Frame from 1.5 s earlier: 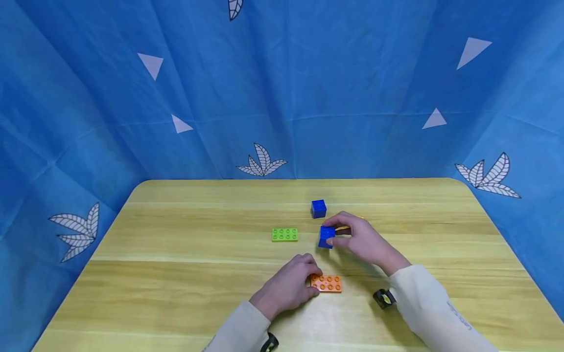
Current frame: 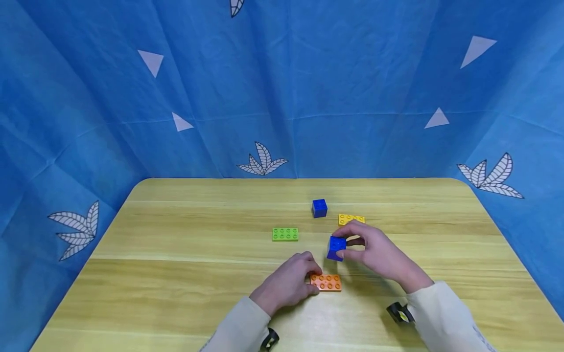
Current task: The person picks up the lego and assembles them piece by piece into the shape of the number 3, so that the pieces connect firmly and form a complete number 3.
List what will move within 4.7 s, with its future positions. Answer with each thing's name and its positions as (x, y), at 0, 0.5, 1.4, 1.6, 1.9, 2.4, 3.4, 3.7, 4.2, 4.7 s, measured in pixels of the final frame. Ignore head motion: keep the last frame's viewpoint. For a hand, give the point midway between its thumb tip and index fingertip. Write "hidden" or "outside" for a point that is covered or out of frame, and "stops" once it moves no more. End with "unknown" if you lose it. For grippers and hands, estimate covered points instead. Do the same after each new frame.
blue square lego brick: (337, 248) (338, 254) (338, 264) (340, 266) (340, 268) (337, 273) (335, 278) stops
right hand: (335, 244) (336, 251) (336, 262) (337, 264) (337, 266) (334, 271) (333, 278) stops

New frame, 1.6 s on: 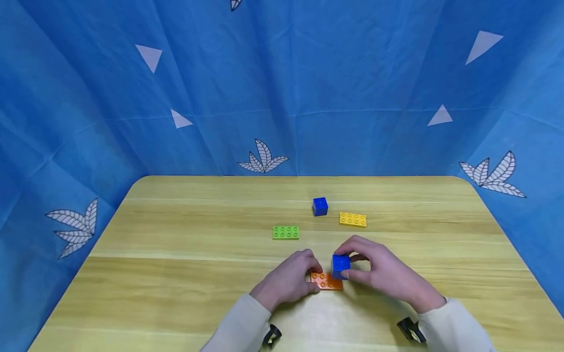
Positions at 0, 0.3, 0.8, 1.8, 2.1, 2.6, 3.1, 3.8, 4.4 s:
blue square lego brick: (341, 266) (341, 268) (338, 273) (336, 277) stops
right hand: (338, 264) (338, 265) (335, 271) (334, 277) stops

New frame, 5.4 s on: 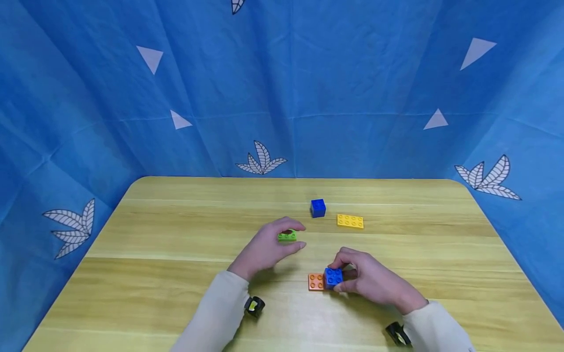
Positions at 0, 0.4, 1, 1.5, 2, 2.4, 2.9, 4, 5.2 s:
green lego plate: (285, 235) (285, 235) (285, 235) (284, 234) (284, 233) (284, 232) (283, 233) (301, 249) (325, 267)
left hand: (307, 235) (290, 217) (283, 229) (282, 234) (282, 233) (282, 233) (281, 234) (297, 250) (321, 267)

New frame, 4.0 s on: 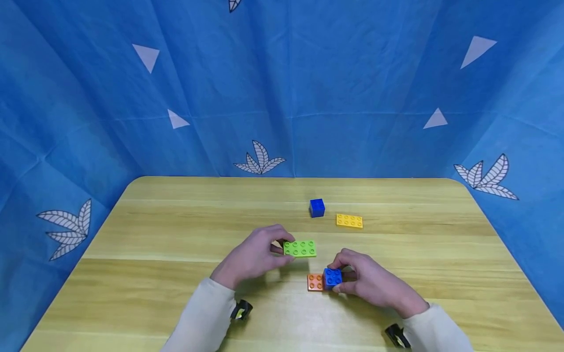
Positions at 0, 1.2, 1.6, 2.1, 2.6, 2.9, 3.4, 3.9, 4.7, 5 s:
green lego plate: (300, 249) (324, 267) (327, 271) stops
left hand: (296, 251) (320, 268) (323, 271) (323, 273) (324, 275) (324, 274) (323, 275) (324, 277) (322, 263) (316, 236)

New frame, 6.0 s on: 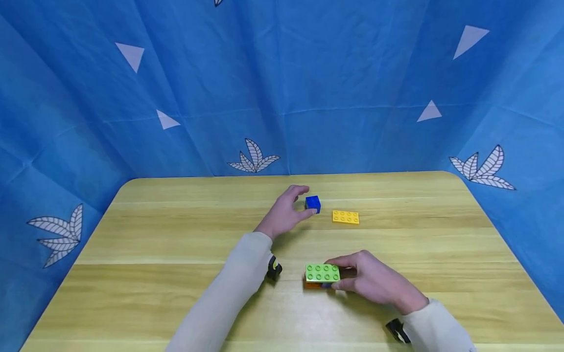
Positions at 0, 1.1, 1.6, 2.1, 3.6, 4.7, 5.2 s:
blue square lego brick: (313, 204) (312, 206) (311, 204) (310, 209) (330, 244) (333, 269) (335, 269)
left hand: (314, 198) (312, 204) (311, 204) (311, 209) (329, 243) (333, 269) (335, 269)

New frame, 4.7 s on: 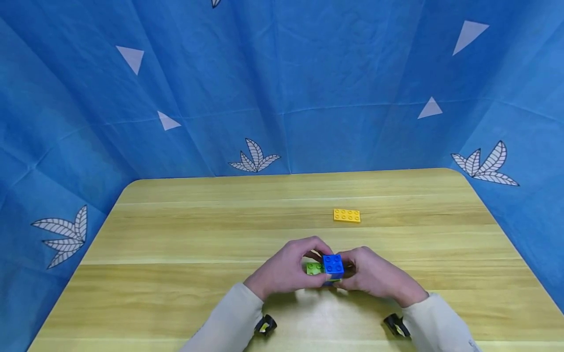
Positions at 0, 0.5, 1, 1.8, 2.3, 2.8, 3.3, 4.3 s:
left hand: (333, 267) (336, 267) (336, 267) (335, 267) (335, 266) (334, 268) (333, 268) (335, 240)

